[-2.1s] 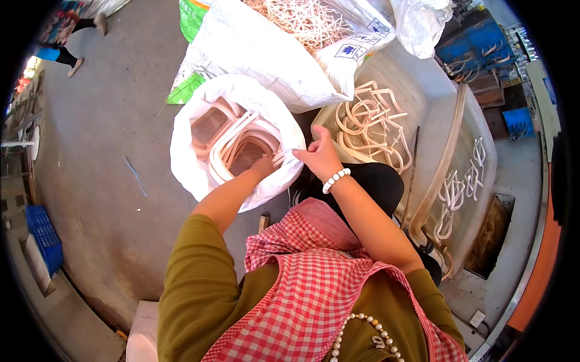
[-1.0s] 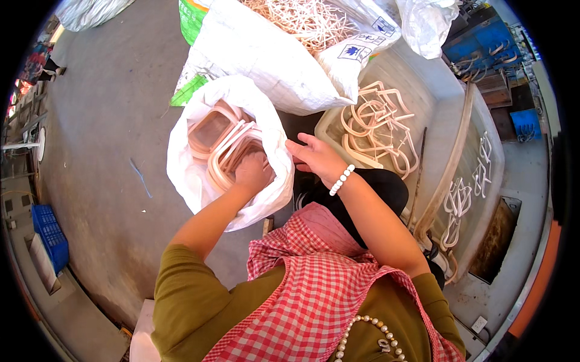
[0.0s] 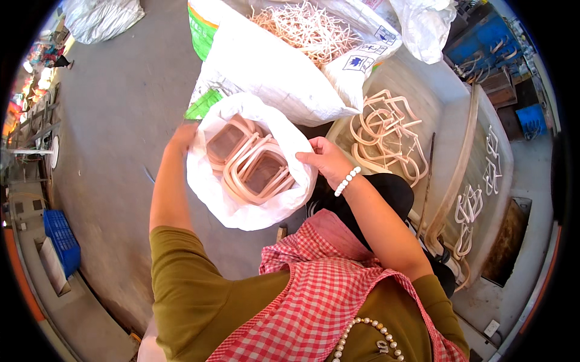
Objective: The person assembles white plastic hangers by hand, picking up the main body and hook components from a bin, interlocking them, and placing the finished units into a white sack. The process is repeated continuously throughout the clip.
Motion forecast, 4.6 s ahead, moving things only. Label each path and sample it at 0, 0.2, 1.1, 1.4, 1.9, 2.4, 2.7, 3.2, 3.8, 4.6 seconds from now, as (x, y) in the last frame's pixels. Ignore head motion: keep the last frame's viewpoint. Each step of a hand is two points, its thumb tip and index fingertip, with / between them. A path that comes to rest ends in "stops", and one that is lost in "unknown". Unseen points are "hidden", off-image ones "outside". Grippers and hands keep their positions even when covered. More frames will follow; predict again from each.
small white woven sack: (251, 161) (258, 157) (237, 135) (232, 123) (225, 124) (227, 117) stops
nested stack of pale pink plastic handles: (259, 170) (259, 170) (261, 150) (261, 135) (236, 117) stops
bunch of white U-shaped plastic pieces: (384, 134) (384, 134) (384, 134) (384, 134) (384, 134) (384, 134) (384, 134) (391, 134) (436, 135) (437, 187)
left hand: (197, 126)/(197, 127) (212, 123)/(213, 124) (161, 106)/(153, 108) (147, 95)/(138, 98) (217, 77)/(214, 65) (444, 152)/(446, 136) (426, 174)/(429, 163) (429, 172)/(428, 164) (438, 120)/(424, 131) (422, 205)/(427, 197)
right hand: (297, 155)/(301, 149) (308, 155)/(314, 146) (316, 124)/(318, 109) (318, 116)/(321, 98) (284, 136)/(301, 111) (380, 141)/(383, 130) (358, 140)/(371, 128) (353, 151)/(360, 145) (423, 170)/(425, 166) (430, 182)/(438, 158)

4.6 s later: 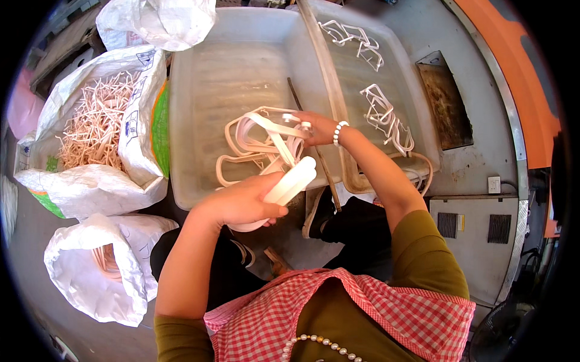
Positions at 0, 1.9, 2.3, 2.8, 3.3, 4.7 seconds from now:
bunch of white U-shaped plastic pieces: (279, 192) (264, 156) (274, 156) (235, 149) (263, 167) (238, 142)
thin white plastic runner sprues: hidden hidden hidden (280, 112) (321, 124) (317, 198)
left hand: (286, 213)/(292, 191) (277, 148)/(289, 130) (293, 162)/(300, 141) (295, 186)/(294, 160) (292, 162)/(291, 147) (274, 163)/(274, 158)
right hand: (303, 144)/(292, 114) (306, 106)/(282, 125) (305, 102)/(302, 109) (299, 92)/(266, 115) (315, 123)/(317, 116) (315, 177)/(316, 193)

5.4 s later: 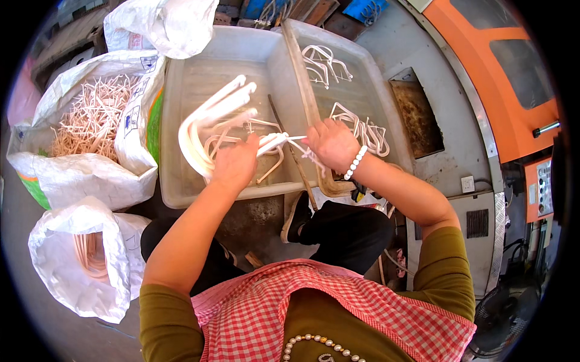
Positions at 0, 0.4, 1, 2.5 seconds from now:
bunch of white U-shaped plastic pieces: (222, 129) (231, 141) (221, 134) (240, 133)
thin white plastic runner sprues: (308, 152) (309, 157) (313, 133) (308, 110)
left hand: (251, 159)/(250, 146) (257, 166)/(258, 161) (257, 155)/(254, 145) (267, 164)/(268, 150)
right hand: (305, 143)/(315, 137) (309, 159)/(318, 157) (301, 140)/(301, 151) (312, 103)/(301, 107)

